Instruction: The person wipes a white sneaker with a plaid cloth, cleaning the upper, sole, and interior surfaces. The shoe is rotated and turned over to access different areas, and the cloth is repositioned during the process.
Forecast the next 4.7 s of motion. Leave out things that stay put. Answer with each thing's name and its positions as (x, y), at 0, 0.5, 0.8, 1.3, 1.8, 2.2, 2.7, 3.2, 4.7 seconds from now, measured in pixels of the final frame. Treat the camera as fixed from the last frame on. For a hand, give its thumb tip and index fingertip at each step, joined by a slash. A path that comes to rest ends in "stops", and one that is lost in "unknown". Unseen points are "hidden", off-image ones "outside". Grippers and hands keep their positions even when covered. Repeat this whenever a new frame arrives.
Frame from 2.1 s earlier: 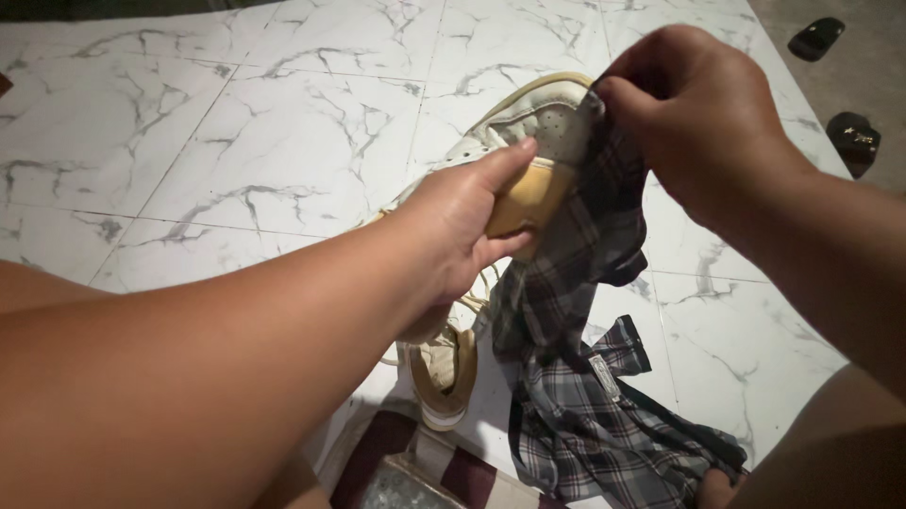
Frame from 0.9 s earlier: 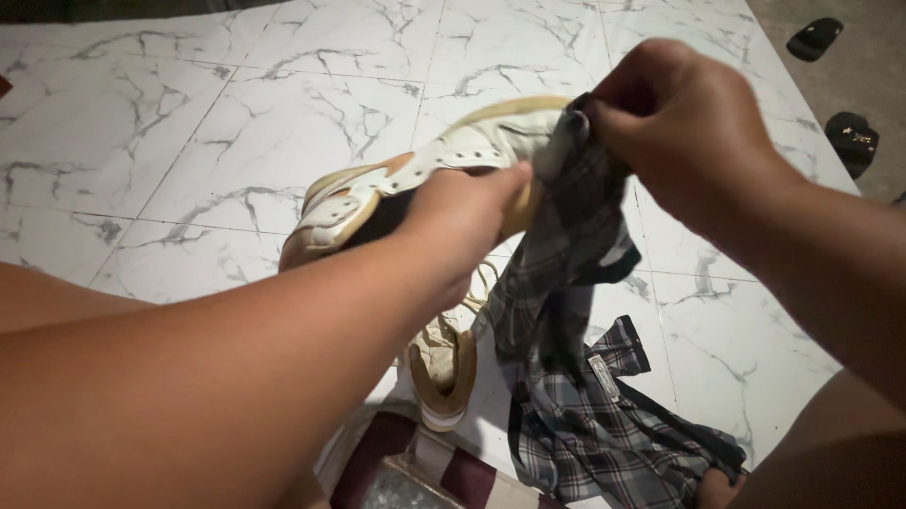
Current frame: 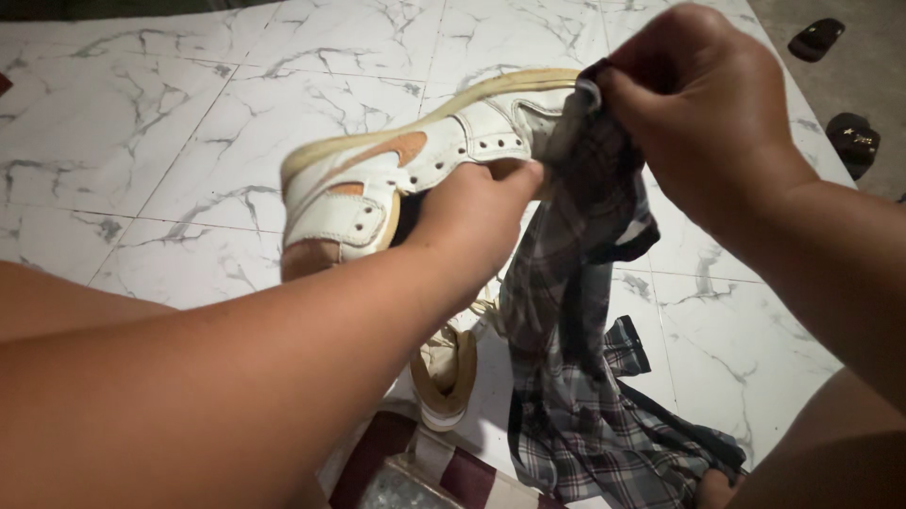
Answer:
white and tan sneaker: (418, 163) (405, 155) (393, 159) (385, 163) (391, 159) (378, 157) (389, 167) (416, 170) (366, 357)
plaid cloth: (573, 297) (562, 303) (564, 303) (567, 309) (577, 318) (563, 333) (562, 345) (562, 321) (609, 365)
left hand: (537, 167)/(513, 191) (525, 161)/(511, 185) (520, 184)/(504, 210) (525, 194)/(509, 215) (527, 231)/(519, 234) (536, 210)/(529, 214) (523, 252)/(523, 245) (514, 185)/(507, 187) (360, 309)/(369, 301)
right hand: (606, 77)/(617, 71) (599, 96)/(606, 92) (582, 121)/(584, 114) (570, 121)/(571, 107) (522, 137)/(513, 121) (525, 164)/(523, 142) (514, 178)/(506, 154) (574, 148)/(567, 131) (680, 246)/(654, 244)

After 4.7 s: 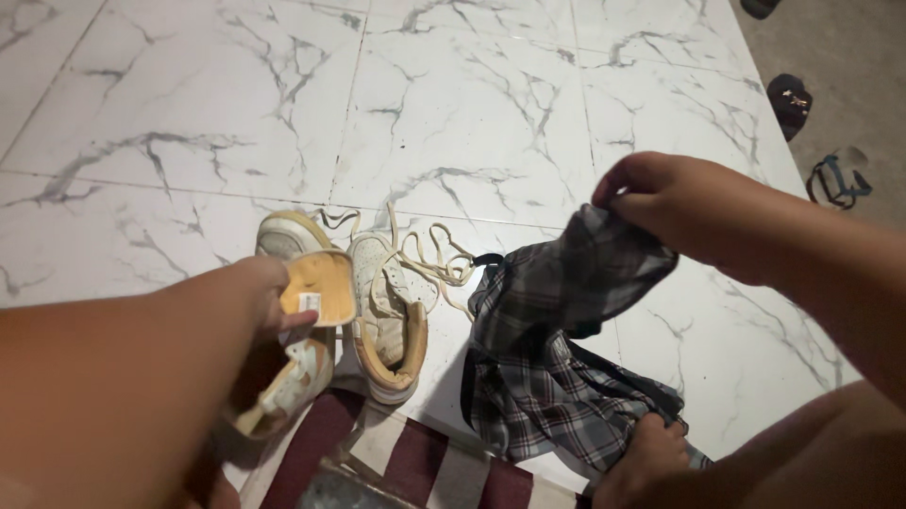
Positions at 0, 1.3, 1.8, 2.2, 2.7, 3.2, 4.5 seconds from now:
white and tan sneaker: (294, 332) (281, 308) stops
white and tan sneaker: (388, 314) (388, 314) (385, 322) (384, 325) (380, 315) (397, 308) (488, 167)
plaid cloth: (552, 332) (522, 335) (522, 333) (521, 334) (521, 334) (516, 335) (558, 302)
left hand: (287, 276)/(298, 267) (397, 386)/(400, 342) (367, 407)/(386, 368) (372, 430)/(386, 389) (357, 414)/(364, 387) (398, 338)/(388, 320) (463, 51)/(442, 78)
right hand: (627, 212)/(600, 208) (510, 204)/(499, 206) (504, 208)/(493, 207) (505, 208)/(497, 209) (505, 211)/(495, 212) (500, 197)/(489, 200) outside

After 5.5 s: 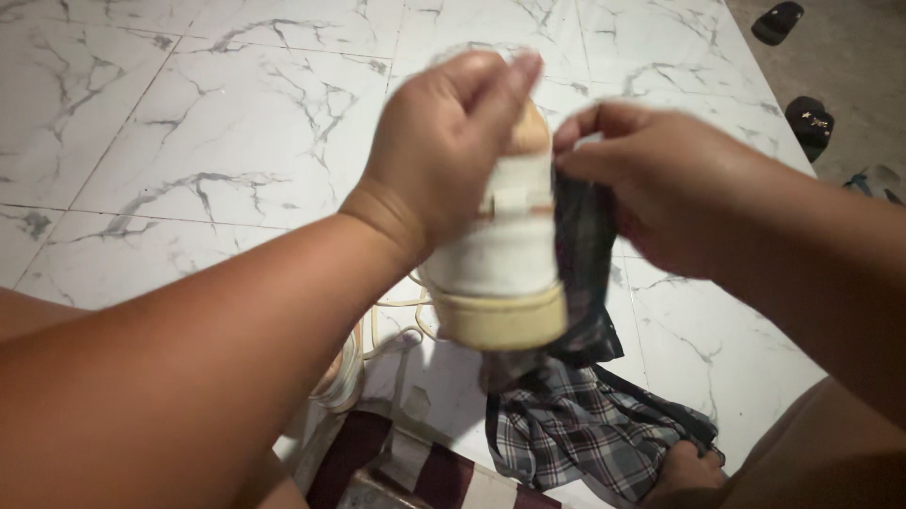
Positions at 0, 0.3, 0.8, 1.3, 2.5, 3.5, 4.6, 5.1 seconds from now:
white and tan sneaker: (495, 233) (476, 303) (519, 220) (499, 273) (544, 287) (451, 197) (459, 173) (486, 213)
plaid cloth: (573, 353) (557, 367) (556, 364) (565, 386) (567, 394) (574, 345) (524, 310) (561, 310)
left hand: (534, 66)/(511, 132) (597, 191)/(573, 201) (507, 204)/(501, 202) (471, 277)/(459, 238) (526, 303)/(506, 292) (434, 92)/(452, 116) (423, 99)/(481, 142) (459, 77)/(541, 103)
right hand: (548, 153)/(543, 146) (531, 166)/(501, 213) (547, 195)/(575, 152) (520, 243)/(535, 188) (544, 250)/(542, 200) (628, 258)/(636, 213) (525, 146)/(502, 171) (501, 132)/(496, 86)

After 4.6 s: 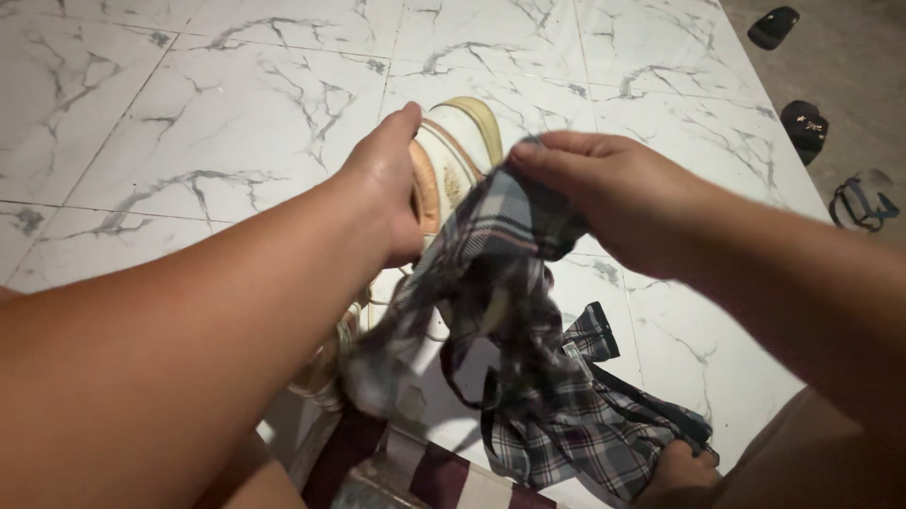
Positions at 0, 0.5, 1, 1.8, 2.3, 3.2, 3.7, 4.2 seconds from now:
white and tan sneaker: (453, 177) (479, 216) (490, 201) (477, 202) (477, 205) (471, 225) (471, 225) (470, 205)
plaid cloth: (517, 311) (554, 311) (559, 311) (554, 318) (542, 323) (540, 328) (540, 328) (536, 300)
left hand: (417, 104)/(475, 145) (452, 83)/(532, 107) (443, 90)/(520, 128) (435, 95)/(505, 142) (423, 121)/(482, 158) (417, 111)/(492, 142) (419, 106)/(493, 140) (447, 99)/(516, 153)
right hand: (517, 149)/(495, 175) (493, 136)/(488, 92) (538, 155)/(523, 88) (501, 158)/(504, 110) (521, 177)/(505, 120) (488, 179)/(479, 158) (487, 176)/(474, 157) (504, 144)/(487, 112)

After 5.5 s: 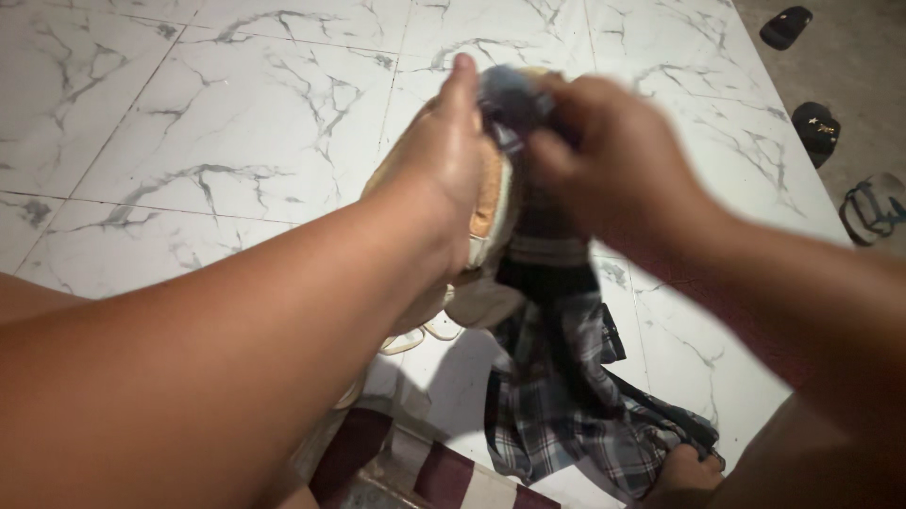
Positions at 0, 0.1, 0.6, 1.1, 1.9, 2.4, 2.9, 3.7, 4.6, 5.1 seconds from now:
white and tan sneaker: (484, 205) (477, 220) (475, 213) (475, 210) (488, 197) (488, 191) (501, 192) (455, 159) (430, 158) (432, 162)
plaid cloth: (555, 311) (555, 333) (553, 341) (555, 337) (554, 303) (562, 297) (578, 291) (540, 318) (543, 324) (549, 324)
left hand: (457, 57)/(504, 113) (435, 45)/(496, 101) (405, 72)/(462, 123) (402, 66)/(461, 126) (416, 86)/(479, 133) (413, 82)/(479, 130) (457, 74)/(527, 126) (518, 206)/(510, 210) (502, 215)/(495, 209) (516, 225)/(496, 207)
right hand: (534, 145)/(519, 104) (500, 196)/(483, 125) (501, 200)/(478, 150) (501, 196)/(478, 152) (536, 142)/(527, 100) (558, 143)/(543, 96) (577, 113)/(560, 69) (551, 160)/(528, 118) (521, 166)/(497, 116) (534, 163)/(514, 114)

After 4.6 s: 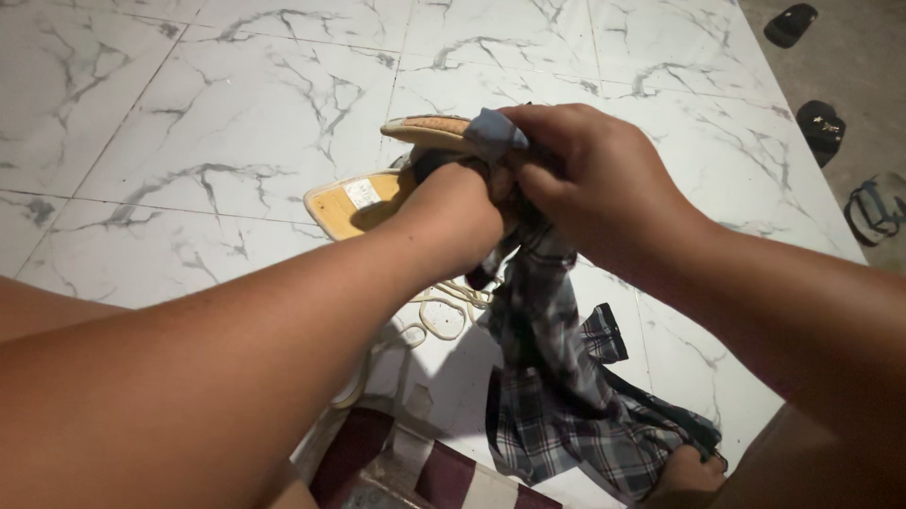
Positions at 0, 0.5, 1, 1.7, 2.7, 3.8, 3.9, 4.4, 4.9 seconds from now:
white and tan sneaker: (432, 158) (434, 162) (441, 157) (442, 164) (490, 168) (533, 187) (543, 201) (542, 230) (534, 228)
plaid cloth: (545, 325) (551, 325) (556, 327) (549, 324) (564, 313) (571, 320) (571, 321) (579, 349) (571, 348)
left hand: (503, 216)/(497, 210) (518, 226)/(497, 207) (523, 226)/(502, 204) (497, 242)/(500, 238) (532, 232)/(503, 227) (541, 146)/(527, 177) (552, 169)/(531, 188) (553, 215)/(547, 179) (547, 223)/(540, 191)
right hand: (522, 167)/(498, 117) (535, 164)/(515, 115) (546, 150)/(536, 102) (522, 157)/(514, 120) (577, 140)/(592, 137) (630, 122)/(626, 91) (608, 119)/(606, 88) (579, 153)/(568, 100) (567, 154)/(562, 99)

